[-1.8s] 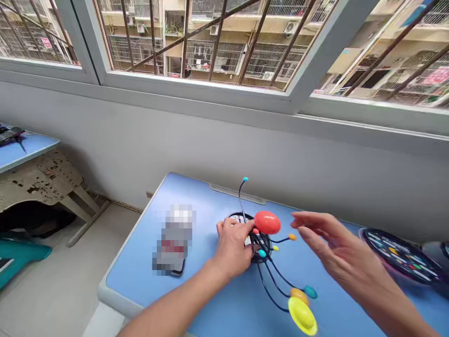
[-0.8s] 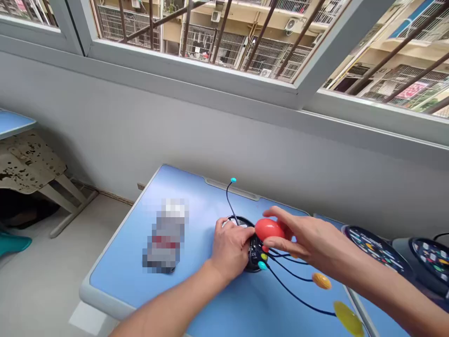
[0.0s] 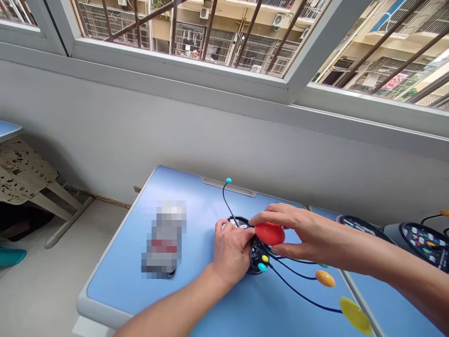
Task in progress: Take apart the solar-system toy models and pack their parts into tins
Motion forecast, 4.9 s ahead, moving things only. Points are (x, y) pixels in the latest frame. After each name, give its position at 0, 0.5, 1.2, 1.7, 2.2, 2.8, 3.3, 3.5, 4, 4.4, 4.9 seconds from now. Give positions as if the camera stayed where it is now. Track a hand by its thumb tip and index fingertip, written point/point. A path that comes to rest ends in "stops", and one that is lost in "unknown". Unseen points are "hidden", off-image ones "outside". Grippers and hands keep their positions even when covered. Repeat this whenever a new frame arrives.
red sun ball: (269, 233) (277, 241) (278, 241) (279, 241) (276, 238) (278, 241) (277, 239) (282, 240) (301, 220) (294, 237) (316, 248)
black round printed base: (248, 245) (252, 253) (255, 253) (255, 254) (249, 256) (255, 254) (251, 255) (251, 256) (253, 254) (265, 259) (261, 256)
left hand: (246, 236)/(262, 242) (250, 244)/(265, 249) (249, 243)/(267, 248) (247, 244)/(265, 250) (251, 248)/(264, 250) (245, 244)/(263, 248) (249, 245)/(264, 248) (250, 246)/(265, 247) (251, 246)/(264, 241) (257, 253)/(263, 233) (249, 270)/(236, 231)
right hand: (268, 241)/(260, 231) (270, 249)/(265, 232) (282, 249)/(272, 243) (273, 249)/(270, 238) (264, 243)/(277, 240) (277, 251)/(267, 238) (273, 251)/(271, 239) (290, 248)/(272, 244) (300, 235)/(286, 214) (294, 247)/(286, 230) (313, 258)/(304, 244)

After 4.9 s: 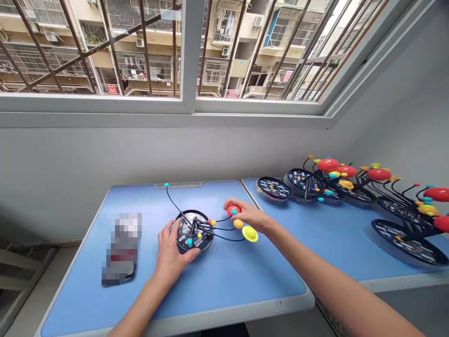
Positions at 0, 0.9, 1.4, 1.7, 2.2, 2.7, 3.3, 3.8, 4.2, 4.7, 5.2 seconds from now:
red sun ball: (234, 211) (232, 234) (239, 234) (232, 236) (233, 234) (238, 235) (268, 205) (217, 208) (217, 205) (227, 198) (236, 211)
black round printed base: (194, 231) (205, 223) (209, 222) (211, 221) (214, 222) (211, 223) stops
yellow ringed planet on black arm: (250, 233) (249, 220) (252, 209) (254, 203) (258, 214) (244, 259) stops
large orange planet on black arm: (239, 224) (239, 222) (242, 213) (244, 208) (247, 223) (250, 240) stops
turquoise planet on long black arm: (174, 203) (221, 197) (225, 195) (227, 195) (210, 190) (212, 191) (212, 191) (212, 191) (205, 188) (199, 181) (193, 186)
turquoise planet on short black arm: (189, 242) (186, 231) (192, 220) (196, 214) (204, 218) (209, 220) (209, 220) (209, 220) (209, 220) (209, 220) (208, 180)
dark teal planet on long black arm: (223, 220) (215, 197) (216, 193) (216, 192) (230, 198) (240, 221) stops
small orange planet on short black arm: (211, 223) (199, 214) (200, 205) (201, 200) (209, 241) (211, 250) stops
tiny yellow planet on short black arm: (200, 235) (186, 223) (186, 212) (186, 206) (187, 196) (187, 196) (166, 187) hidden hidden hidden hidden
left hand: (194, 247)/(183, 221) (195, 218)/(200, 217) unknown
right hand: (231, 218)/(227, 211) (219, 221)/(215, 219) (229, 223)/(222, 221) (220, 224)/(220, 226) (221, 224)/(223, 223) (229, 228)/(226, 222) (250, 199)/(248, 201) (212, 218)/(202, 214) (212, 210)/(204, 211) (217, 205)/(211, 206) (216, 203)/(215, 206)

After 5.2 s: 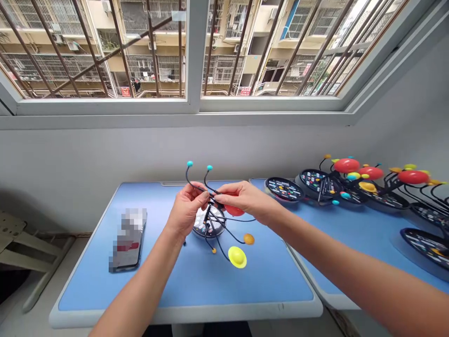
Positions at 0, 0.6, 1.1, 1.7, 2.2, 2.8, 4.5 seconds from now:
red sun ball: (234, 209) (234, 209) (238, 213) (246, 204) (281, 217) (290, 234) hidden
turquoise planet on long black arm: (192, 183) (198, 182) (205, 184) (222, 176) (263, 180) (274, 195) (229, 210)
turquoise planet on short black arm: (206, 178) (208, 181) (213, 183) (229, 173) (273, 179) (285, 194) (237, 208)
tiny yellow planet on short black arm: hidden hidden hidden (220, 190) (252, 193) (261, 207) hidden
left hand: (213, 194)/(205, 191) (218, 197)/(212, 193) (219, 199)/(218, 194) (174, 232)/(185, 232) (171, 235)/(180, 237) (176, 243)/(187, 245) unknown
right hand: (214, 200)/(214, 203) (214, 210)/(224, 210) (217, 213)/(227, 215) (224, 200)/(227, 202) (253, 206)/(256, 212) (262, 220)/(263, 227) (253, 220)/(247, 219)

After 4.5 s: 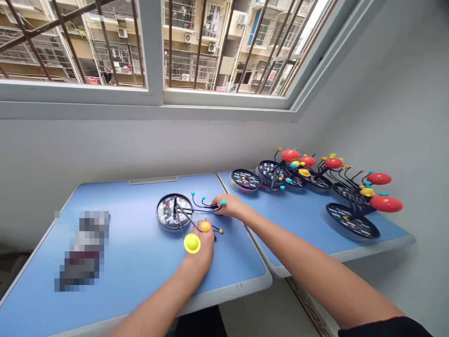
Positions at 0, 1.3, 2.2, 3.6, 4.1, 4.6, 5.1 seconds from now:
red sun ball: hidden (226, 213) (232, 205) (232, 213) (233, 210) (240, 217) (238, 195)
turquoise planet on short black arm: (204, 201) (198, 210) stops
right hand: (218, 211)/(213, 210) (219, 221)/(218, 212) (232, 214)/(225, 200) (237, 221)/(228, 200) (233, 219)/(227, 201) (234, 225)/(230, 203) (232, 202)/(232, 190)

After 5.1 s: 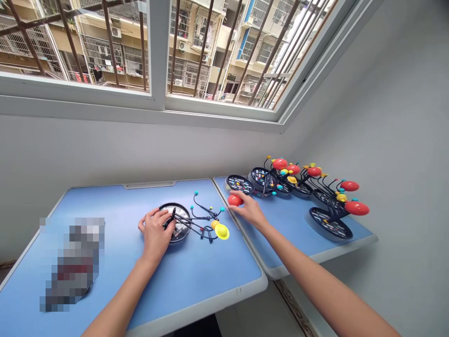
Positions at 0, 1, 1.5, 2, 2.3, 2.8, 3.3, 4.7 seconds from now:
red sun ball: (235, 200) (217, 188) (192, 197) (181, 212) (185, 205) (212, 195) (210, 188) (228, 174)
yellow ringed planet on black arm: (222, 231) (222, 231) (222, 231) (222, 231) (222, 231) (222, 231) (222, 231) (260, 205)
large orange planet on black arm: (215, 224) (215, 224) (215, 224) (206, 234) (210, 227) (234, 213) (212, 236) (212, 236)
right hand: (229, 207)/(228, 196) (212, 195)/(213, 185) (184, 211)/(191, 207) (175, 218)/(179, 222) (177, 212)/(182, 214) (207, 200)/(210, 201) (201, 196)/(204, 197) (217, 179)/(223, 182)

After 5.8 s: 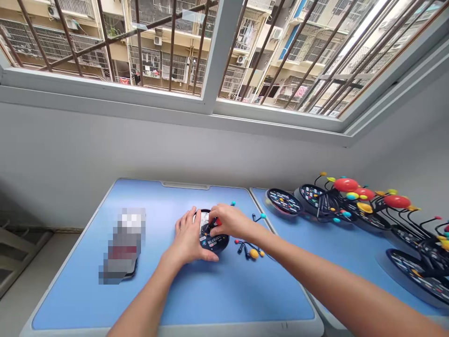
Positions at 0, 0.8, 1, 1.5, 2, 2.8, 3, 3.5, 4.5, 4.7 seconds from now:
red sun ball: hidden (248, 199) (252, 220) (242, 224) (232, 224) (250, 252) (240, 268) (222, 268) (208, 208) (208, 207)
black round printed base: (210, 231) (210, 231) (209, 231) (211, 230) (218, 232) (233, 261) (224, 273) (208, 272) stops
clear round plastic dish: hidden hidden hidden hidden (211, 248) (201, 227) (204, 217) (206, 214) stops
dark teal planet on long black arm: (247, 224) (275, 228) (282, 229) (275, 230) (267, 231) (267, 231) (267, 231) (267, 231) (267, 231) hidden
black center rod: hidden (211, 224) (211, 224) (211, 224) (226, 220) (245, 249) (231, 264) (213, 265) (232, 235) (235, 230)
left hand: (217, 261)/(201, 210) (215, 261)/(200, 210) (213, 263)/(203, 214) (215, 261)/(208, 213) (226, 267)/(198, 204) (209, 247)/(190, 204) (210, 237)/(192, 199) (206, 233)/(191, 196) (207, 232)/(195, 201) (205, 231)/(195, 201)
right hand: (210, 234)/(210, 227) (236, 209)/(240, 210) (248, 227)/(249, 227) (230, 230)/(228, 225) (216, 229)/(214, 228) (233, 256)/(231, 255) (225, 271)/(221, 270) (211, 281)/(212, 270) (210, 212)/(208, 199) (243, 213)/(245, 214)

